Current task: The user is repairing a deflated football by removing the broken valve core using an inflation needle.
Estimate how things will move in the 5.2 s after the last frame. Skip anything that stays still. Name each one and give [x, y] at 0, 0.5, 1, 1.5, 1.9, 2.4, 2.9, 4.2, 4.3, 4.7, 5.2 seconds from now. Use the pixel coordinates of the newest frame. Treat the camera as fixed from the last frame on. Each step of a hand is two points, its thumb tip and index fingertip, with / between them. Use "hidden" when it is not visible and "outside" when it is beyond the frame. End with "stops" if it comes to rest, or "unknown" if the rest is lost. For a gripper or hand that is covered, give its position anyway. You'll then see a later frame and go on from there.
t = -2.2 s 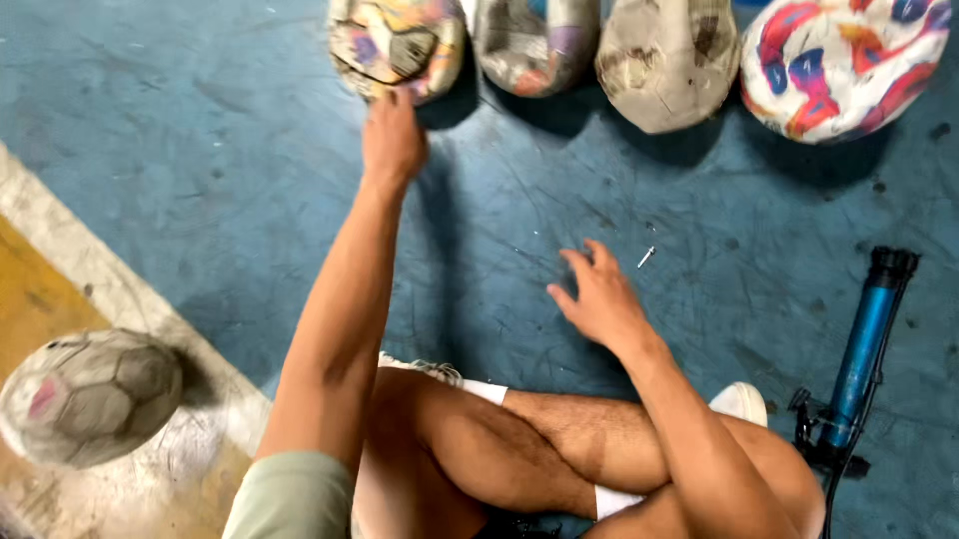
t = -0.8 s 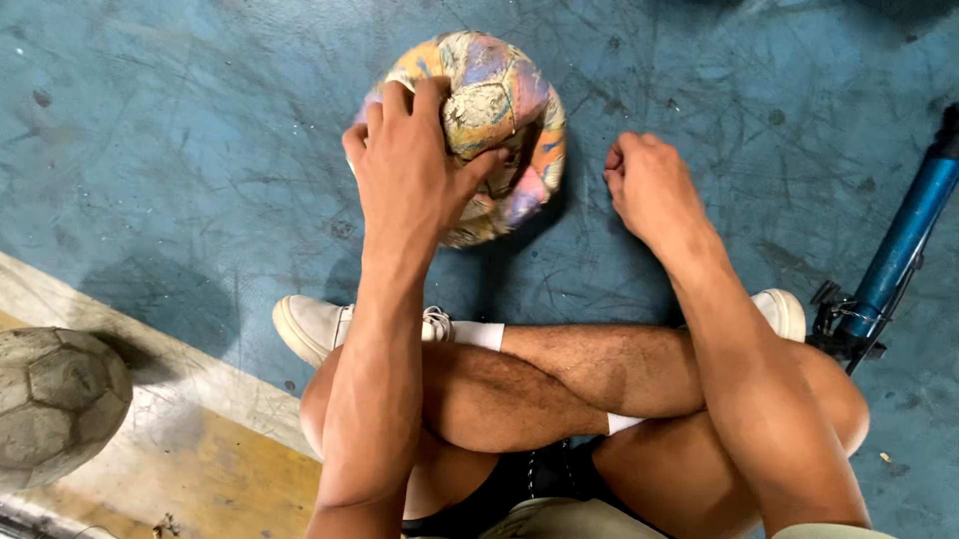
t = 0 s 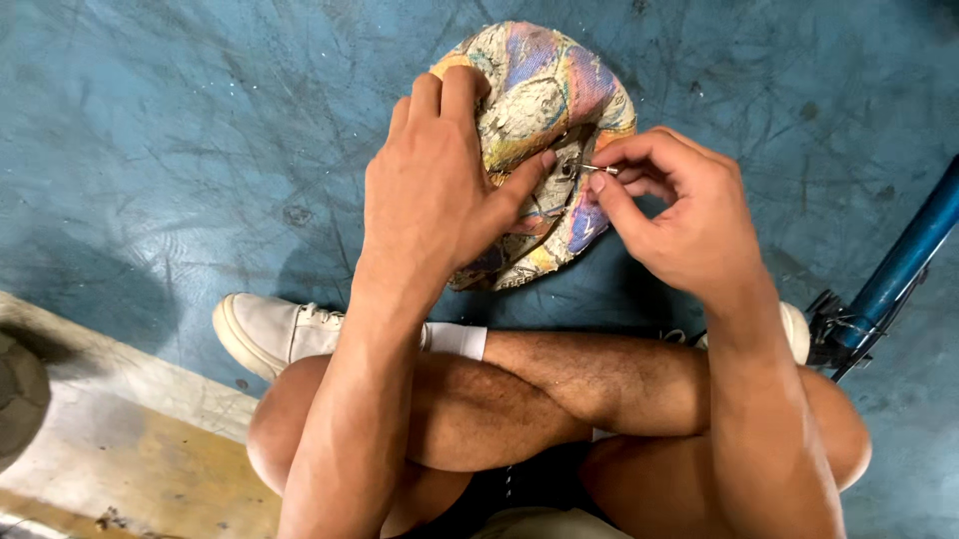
right hand: [600, 175]/[597, 163] [597, 174]/[593, 167] [589, 177]/[583, 174] [583, 181]/[584, 175] [588, 179]/[588, 174] [581, 180]/[577, 178] [582, 179]/[581, 177] [599, 167]/[604, 166] [590, 170]/[591, 174] [589, 175]/[584, 174] [586, 176]/[581, 175]

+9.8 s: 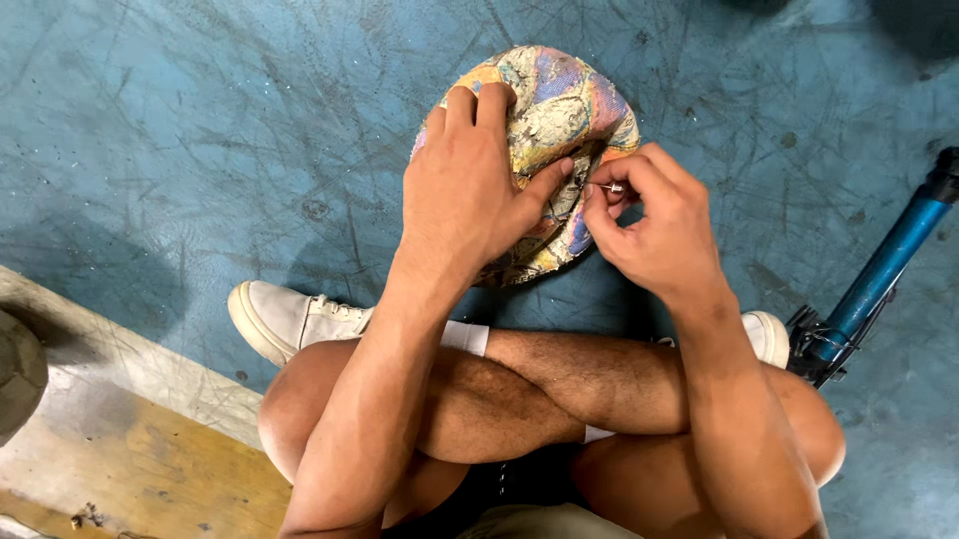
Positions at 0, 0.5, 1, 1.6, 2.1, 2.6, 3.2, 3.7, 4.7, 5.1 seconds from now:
metal inflation needle: [610, 187] [601, 186] [615, 169] [626, 167] [614, 169] [600, 178] [597, 180] [595, 182] [600, 183] [590, 179]
left hand: [567, 166]/[505, 108] [567, 167]/[505, 110] [578, 168]/[587, 130] [593, 163]/[597, 150] [554, 160]/[535, 24] [548, 163]/[545, 52] [551, 166]/[552, 59] stops
right hand: [598, 188]/[596, 185] [591, 188]/[586, 185] [617, 173]/[618, 162] [623, 168]/[623, 159] [604, 174]/[604, 169] [591, 175]/[590, 176] [592, 181]/[588, 177] [592, 180]/[589, 173] [588, 184]/[583, 182] [589, 176]/[583, 171]

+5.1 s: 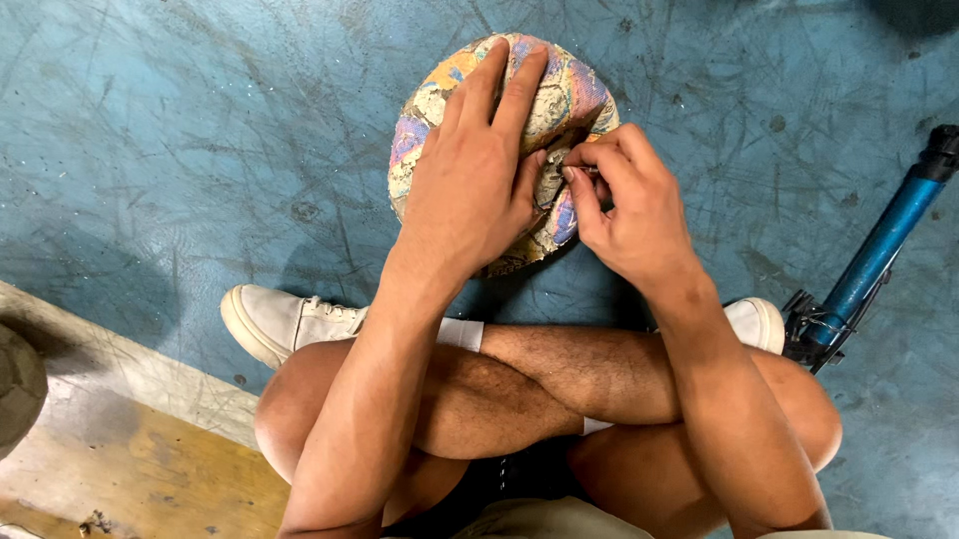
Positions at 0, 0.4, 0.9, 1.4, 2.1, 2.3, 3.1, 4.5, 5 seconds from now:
deflated multicolored worn football: [503, 154] [505, 154] [505, 152] [509, 151] [483, 122] [490, 124] [561, 172] stops
metal inflation needle: [580, 169] [585, 174] [589, 173] [594, 166] [584, 168] [591, 155] [598, 155] [608, 148] [614, 147]
left hand: [535, 158]/[540, 51] [536, 160]/[541, 53] [537, 159]/[536, 49] [564, 175]/[554, 158] [516, 150]/[477, 81] [490, 150]/[488, 79] [541, 190]/[537, 107] [557, 194]/[559, 103] [556, 194]/[552, 101]
right hand: [578, 166]/[573, 161] [574, 173]/[570, 163] [576, 176]/[574, 172] [582, 167]/[577, 165] [582, 170]/[573, 166] [594, 160]/[593, 153] [595, 157]/[592, 146] [606, 147]/[604, 143] [613, 142]/[607, 140]

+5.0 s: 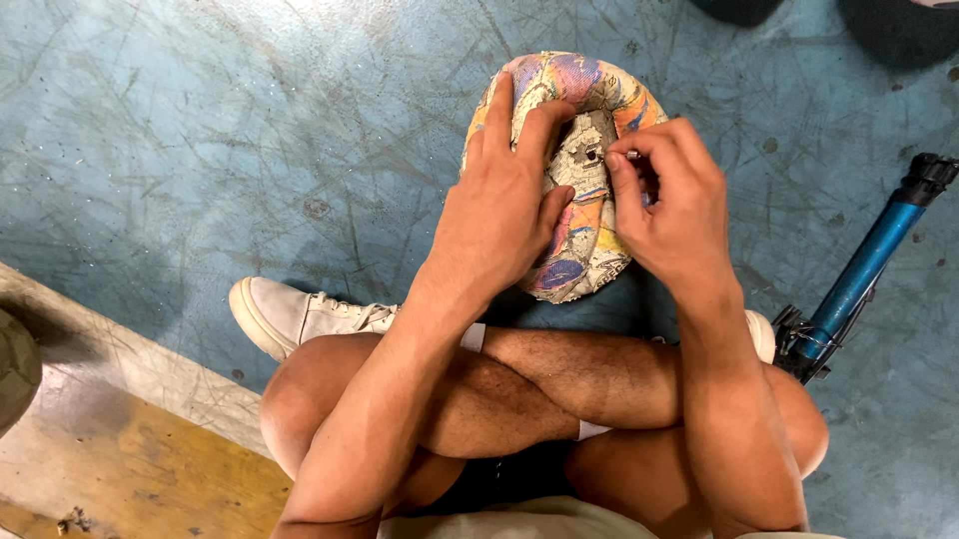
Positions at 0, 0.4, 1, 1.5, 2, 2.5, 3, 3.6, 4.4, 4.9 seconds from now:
right hand: [620, 151]/[614, 149] [615, 153]/[608, 151] [614, 167]/[612, 158] [607, 161]/[606, 155] [604, 164]/[599, 160] [616, 157]/[610, 125] [609, 159]/[610, 157] [613, 153]/[630, 141] [601, 150]/[600, 131] [610, 151]/[610, 136]

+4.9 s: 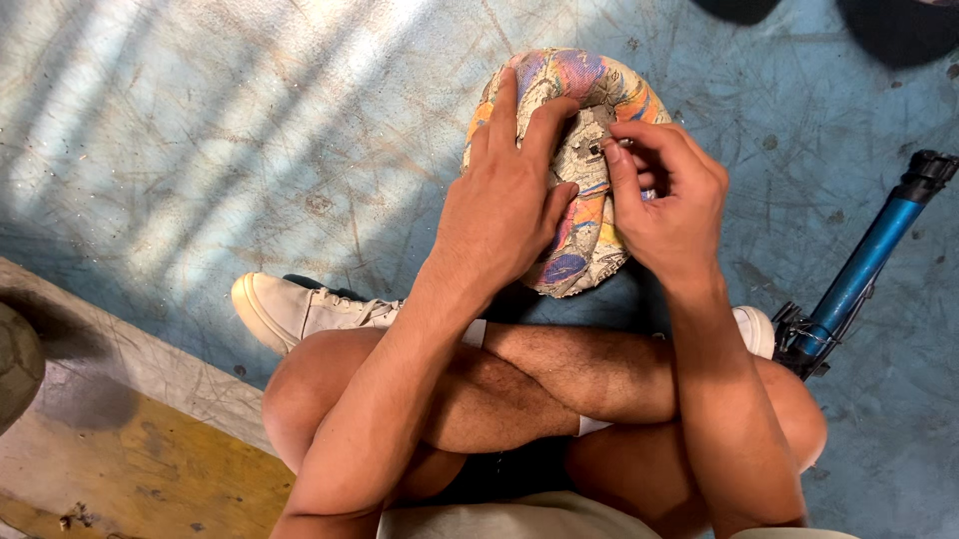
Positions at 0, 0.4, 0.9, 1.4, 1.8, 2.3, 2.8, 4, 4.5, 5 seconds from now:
metal inflation needle: [619, 144] [623, 141] [610, 150] [616, 147] [622, 140] [616, 143] [608, 151] [601, 151] [610, 144] [609, 144]
right hand: [610, 147]/[609, 132] [616, 140]/[621, 127] [606, 149]/[605, 140] [611, 143]/[612, 134] [615, 140]/[618, 126] [611, 143]/[615, 133] [601, 152]/[601, 147] [598, 149]/[600, 152] [600, 144]/[614, 134] [601, 143]/[606, 136]

